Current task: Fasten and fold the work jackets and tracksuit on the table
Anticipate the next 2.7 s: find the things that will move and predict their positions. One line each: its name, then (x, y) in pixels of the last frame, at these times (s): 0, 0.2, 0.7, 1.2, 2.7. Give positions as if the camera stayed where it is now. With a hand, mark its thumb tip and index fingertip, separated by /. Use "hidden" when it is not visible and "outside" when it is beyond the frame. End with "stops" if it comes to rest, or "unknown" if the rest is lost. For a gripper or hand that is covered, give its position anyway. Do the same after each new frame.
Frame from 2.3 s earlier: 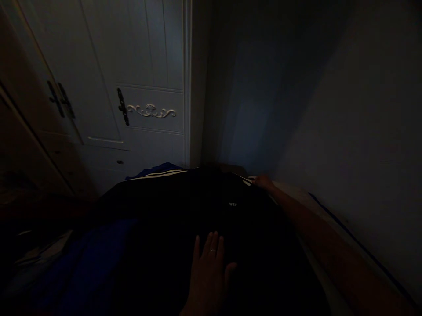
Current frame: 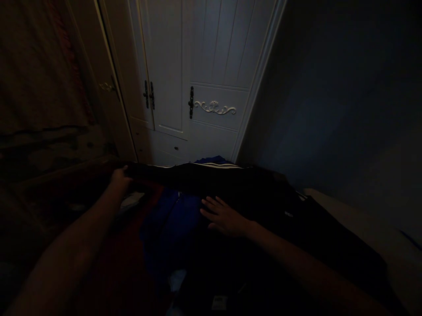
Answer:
black tracksuit jacket with white stripes: (260, 230) (263, 231) (277, 232) (286, 259) (277, 261)
right hand: (209, 227)/(200, 211) (212, 231)/(204, 209) (247, 238)/(242, 202) outside/(343, 303) outside

